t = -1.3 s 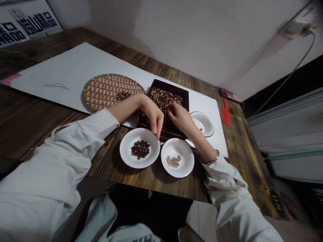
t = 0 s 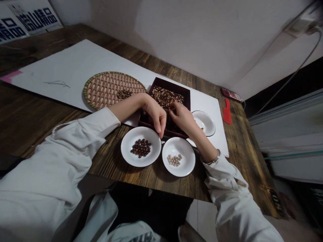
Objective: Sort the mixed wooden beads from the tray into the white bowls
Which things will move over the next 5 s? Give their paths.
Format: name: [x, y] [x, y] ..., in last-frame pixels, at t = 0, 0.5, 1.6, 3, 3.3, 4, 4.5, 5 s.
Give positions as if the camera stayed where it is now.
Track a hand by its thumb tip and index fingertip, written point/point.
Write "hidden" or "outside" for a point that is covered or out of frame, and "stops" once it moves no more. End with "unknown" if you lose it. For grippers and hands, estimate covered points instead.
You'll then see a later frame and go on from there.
left hand: [157, 134]/[160, 138] [158, 134]/[160, 137] [159, 134]/[162, 137] [175, 122]/[173, 126] [177, 117]/[173, 122] [181, 109]/[178, 113] [181, 99]/[178, 105] [178, 102]/[175, 105]

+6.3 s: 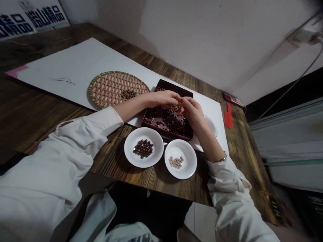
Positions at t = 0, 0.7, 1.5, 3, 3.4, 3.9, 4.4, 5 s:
left hand: [180, 107]/[182, 105] [185, 102]/[183, 99] [185, 101]/[184, 97] [183, 105]/[181, 105] [185, 108]/[184, 108] [185, 108]/[186, 110] [185, 107]/[186, 108] [183, 107]/[188, 107]
right hand: [183, 95]/[180, 101] [183, 96]/[180, 102] [184, 98]/[179, 101] [171, 112]/[167, 112] [167, 116]/[165, 115] [169, 115]/[166, 113] [171, 115]/[168, 110] [171, 115]/[169, 108]

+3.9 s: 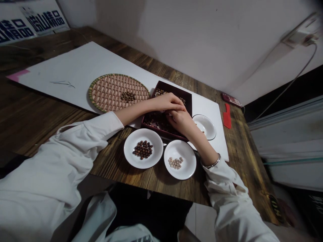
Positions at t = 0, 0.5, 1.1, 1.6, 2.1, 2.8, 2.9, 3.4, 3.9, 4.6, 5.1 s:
left hand: [183, 109]/[185, 111] [183, 108]/[185, 109] [182, 108]/[187, 108] [183, 106]/[189, 106] [181, 100]/[188, 100] [180, 102]/[188, 100] [181, 102]/[189, 99] [180, 103]/[188, 101] [180, 103]/[188, 101] [179, 104]/[184, 103] [171, 107]/[176, 101]
right hand: [168, 116]/[165, 114] [170, 116]/[168, 111] [170, 116]/[168, 109] [173, 113]/[172, 99] [175, 109]/[178, 98] [176, 107]/[180, 97] [176, 107]/[180, 97] [175, 107]/[180, 96] [175, 108]/[179, 97] [173, 110]/[176, 100] [173, 110]/[172, 101]

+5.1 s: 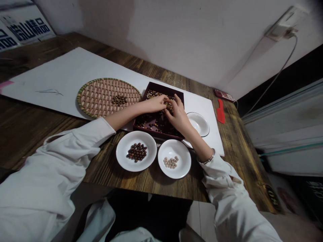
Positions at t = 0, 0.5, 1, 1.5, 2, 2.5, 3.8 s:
left hand: [163, 107]/[169, 101] [163, 105]/[168, 95] [165, 107]/[171, 101] [170, 105]/[173, 104] [169, 107]/[169, 107] [171, 106]/[168, 108] [172, 102]/[167, 108]

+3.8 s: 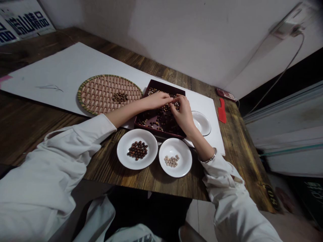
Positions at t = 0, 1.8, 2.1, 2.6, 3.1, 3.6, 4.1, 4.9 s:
dark brown wooden bead: [172, 99] hidden [161, 132] [159, 132] [155, 134] [147, 146] stops
right hand: [171, 104]/[172, 102] [160, 119]/[161, 116] stops

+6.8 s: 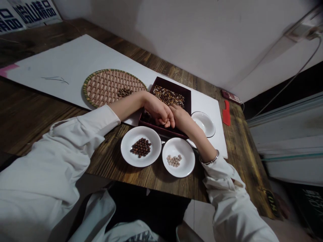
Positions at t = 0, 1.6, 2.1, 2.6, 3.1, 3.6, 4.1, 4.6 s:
left hand: [165, 125]/[172, 131] [178, 112]/[175, 117] [181, 106]/[175, 111] [180, 103]/[182, 107] [180, 109]/[180, 107] [178, 111]/[181, 110] [178, 108]/[182, 109] [177, 107]/[182, 109]

